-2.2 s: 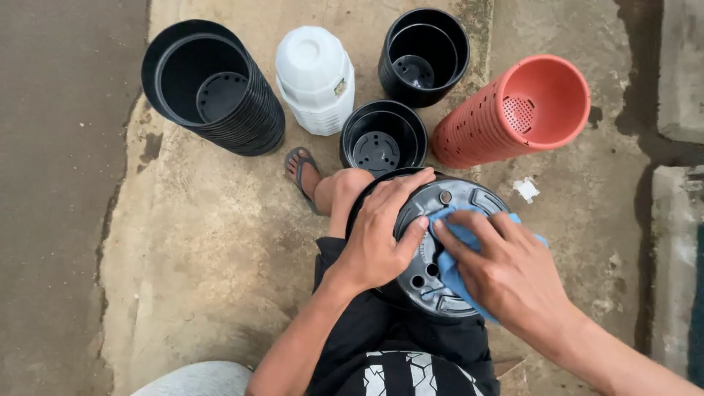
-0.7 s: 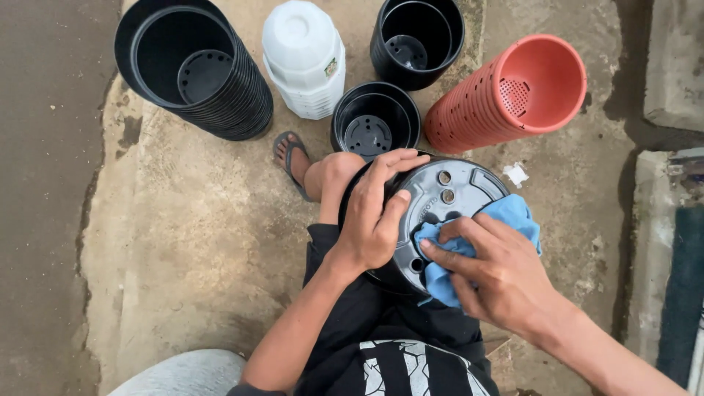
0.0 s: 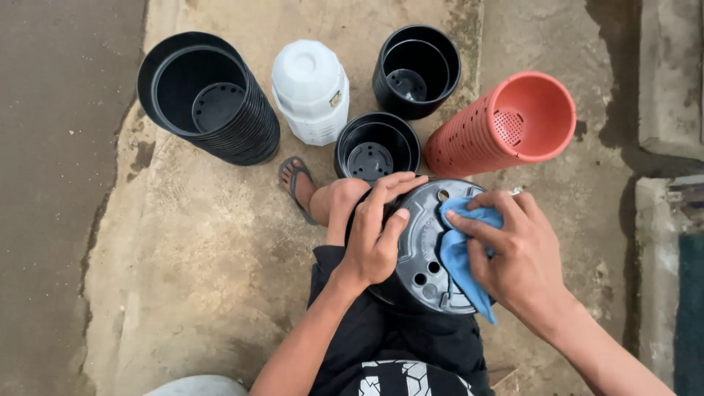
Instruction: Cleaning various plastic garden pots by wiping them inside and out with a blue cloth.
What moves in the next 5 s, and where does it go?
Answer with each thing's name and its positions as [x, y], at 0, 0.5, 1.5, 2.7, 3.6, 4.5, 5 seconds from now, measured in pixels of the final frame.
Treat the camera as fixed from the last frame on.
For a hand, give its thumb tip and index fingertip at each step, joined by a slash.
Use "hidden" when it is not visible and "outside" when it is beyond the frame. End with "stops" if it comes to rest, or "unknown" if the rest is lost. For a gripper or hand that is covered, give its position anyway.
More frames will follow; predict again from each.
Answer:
blue cloth: [466, 247] [467, 238] [471, 226] [466, 255] [464, 274] [469, 260] [602, 294]
black plastic pot: [429, 244] [433, 247] [437, 251] [428, 250] [430, 255] [420, 250] [462, 248]
left hand: [403, 209]/[415, 176] [404, 214]/[419, 182] [401, 221]/[414, 184] [384, 263]/[393, 235] [368, 208]/[369, 217] [357, 228]/[350, 217] [401, 272]/[385, 256]
right hand: [476, 228]/[449, 216] [474, 216]/[456, 195] [449, 209]/[448, 195] [431, 277]/[423, 228] [415, 327]/[387, 305] [439, 256]/[442, 201] [625, 304]/[615, 232]

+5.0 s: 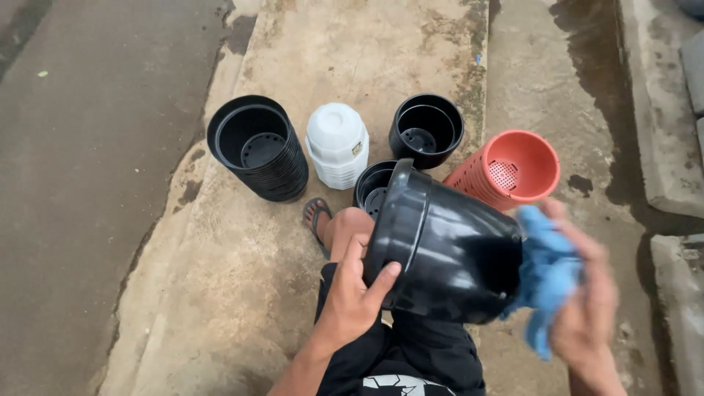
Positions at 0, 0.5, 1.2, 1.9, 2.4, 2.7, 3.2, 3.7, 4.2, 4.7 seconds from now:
blue cloth: [546, 275] [460, 245] [450, 217] [468, 236] [425, 311] [465, 276] [440, 253] [450, 277] [432, 265] [465, 250]
black plastic pot: [445, 247] [415, 262] [427, 241] [434, 259] [392, 287] [437, 246] [433, 244] [432, 254] [429, 237] [427, 282]
left hand: [397, 263]/[385, 255] [377, 304]/[365, 293] [378, 270]/[368, 269] [398, 296]/[390, 288] [407, 262]/[387, 277] [402, 273]/[393, 264] [387, 235]/[392, 226] [412, 238]/[406, 223] [385, 210]/[387, 216] [388, 286]/[382, 270]
right hand: [559, 278]/[553, 229] [444, 216]/[421, 202] [414, 208]/[426, 171] [452, 223]/[447, 206] [377, 347]/[396, 271] [414, 309]/[418, 250] [415, 255]/[422, 208] [408, 282]/[415, 230] [396, 280]/[397, 239] [429, 222]/[418, 221]

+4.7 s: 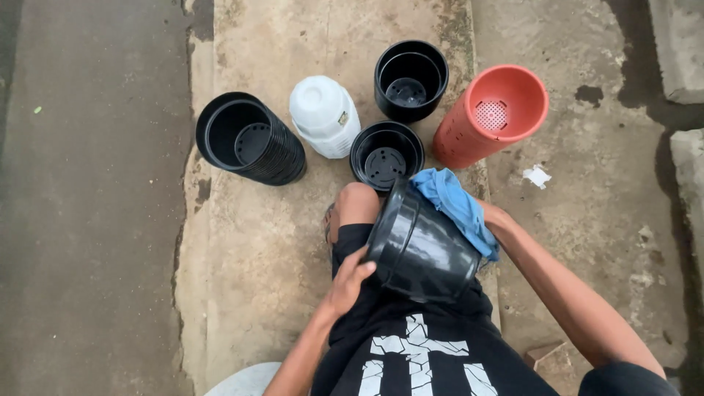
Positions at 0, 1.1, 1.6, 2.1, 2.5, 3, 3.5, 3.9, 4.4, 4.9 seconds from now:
blue cloth: [456, 209] [430, 223] [440, 217] [427, 229] [429, 239] [470, 205] [445, 230] [464, 223] [443, 252] [500, 232]
black plastic pot: [425, 244] [436, 231] [428, 195] [427, 215] [426, 225] [424, 238] [381, 243] [401, 301] [410, 272] [385, 253]
left hand: [388, 257]/[385, 240] [403, 269]/[412, 224] [410, 269]/[414, 232] [408, 242]/[419, 231] [403, 252]/[408, 240] [385, 265]/[372, 229] [402, 249]/[376, 241] [374, 270]/[347, 265] [389, 267]/[359, 265] unknown
right hand: [418, 190]/[409, 189] [431, 172]/[420, 154] [416, 230]/[419, 189] [422, 202]/[422, 173] [391, 243]/[400, 196] [476, 211]/[491, 221] [397, 288]/[390, 304] [419, 264]/[415, 259] [433, 243]/[448, 237] [446, 200]/[463, 251]

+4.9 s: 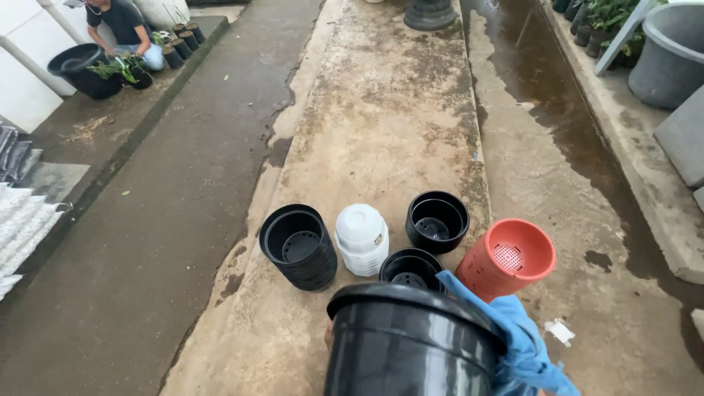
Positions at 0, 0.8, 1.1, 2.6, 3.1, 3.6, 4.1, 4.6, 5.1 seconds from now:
blue cloth: [517, 339] [461, 352] [439, 358] [464, 354] [470, 357] [453, 365] [443, 349] [457, 360] [457, 367]
black plastic pot: [416, 346] [422, 349] [418, 351] [427, 374] [424, 381] [419, 386] [418, 375] [425, 356] [424, 348]
right hand: [471, 304]/[486, 356] [455, 327]/[454, 332] [417, 332]/[431, 342] [459, 340]/[439, 331] [448, 334]/[460, 351] [452, 347]/[454, 332] [439, 326]/[444, 338] [419, 333]/[435, 347] [421, 340]/[437, 353]

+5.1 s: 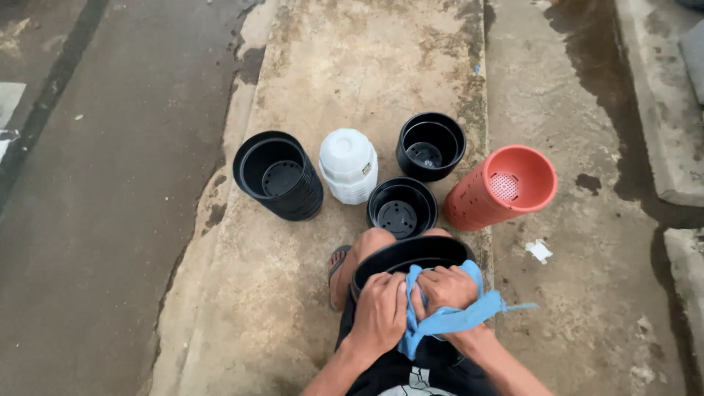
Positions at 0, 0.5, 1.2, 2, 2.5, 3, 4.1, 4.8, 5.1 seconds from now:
blue cloth: [449, 308] [440, 303] [437, 310] [468, 301] [459, 329] [414, 307] [421, 268] [446, 233] [391, 273]
black plastic pot: [416, 291] [414, 296] [408, 300] [392, 316] [397, 275] [423, 278] [439, 284] [456, 287] [464, 283]
left hand: [399, 284]/[407, 287] [391, 272]/[392, 288] [370, 278]/[369, 299] [305, 268]/[321, 292] [345, 273]/[348, 233] [401, 279]/[411, 237] [410, 279]/[432, 241] [418, 263]/[433, 226] [408, 256]/[419, 223]
right hand: [414, 282]/[429, 294] [421, 273]/[432, 288] [421, 281]/[439, 291] [450, 262]/[448, 269] [423, 312]/[437, 312] [391, 330]/[375, 310] [425, 271]/[422, 273] [434, 247]/[428, 234] [390, 256]/[384, 237]

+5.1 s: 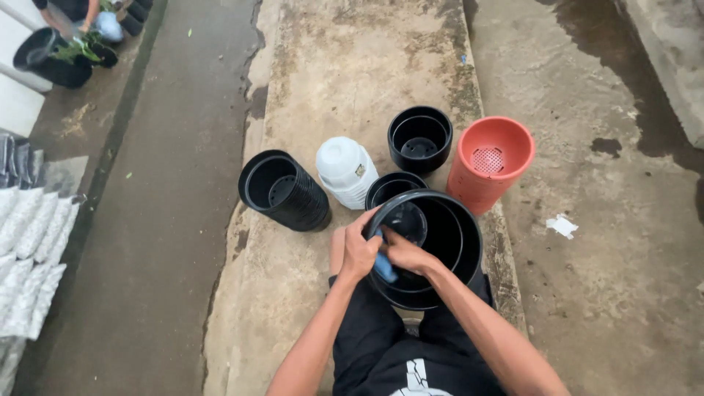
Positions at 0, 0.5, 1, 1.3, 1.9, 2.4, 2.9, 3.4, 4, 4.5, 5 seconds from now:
blue cloth: [383, 262] [442, 181] [426, 181] [432, 184] [434, 193] [424, 168] [398, 234] [371, 232] [385, 257] [402, 250] [391, 236]
black plastic pot: [422, 249] [359, 191] [397, 194] stops
black plastic pot: [420, 139] [420, 139] [420, 139] [420, 139] [421, 146] [404, 125] [368, 137] [396, 209] [399, 242] [399, 235] [403, 225]
left hand: [377, 236]/[384, 205] [329, 212]/[318, 197] [379, 184]/[358, 177] [392, 154]/[382, 154] [396, 157]/[390, 156] [380, 144]/[369, 140] [346, 161]/[342, 151] [371, 238]/[365, 225] [383, 259]/[381, 252] [383, 236]/[382, 225] [368, 245]/[371, 231]
right hand: [378, 245]/[372, 229] [452, 162]/[451, 150] [431, 164]/[428, 156] [429, 158]/[454, 160] [435, 168]/[446, 179] [425, 148]/[433, 149] [405, 212]/[413, 198] [370, 254]/[357, 221] [375, 226]/[386, 208] [388, 262]/[388, 225] [370, 219]/[378, 199]

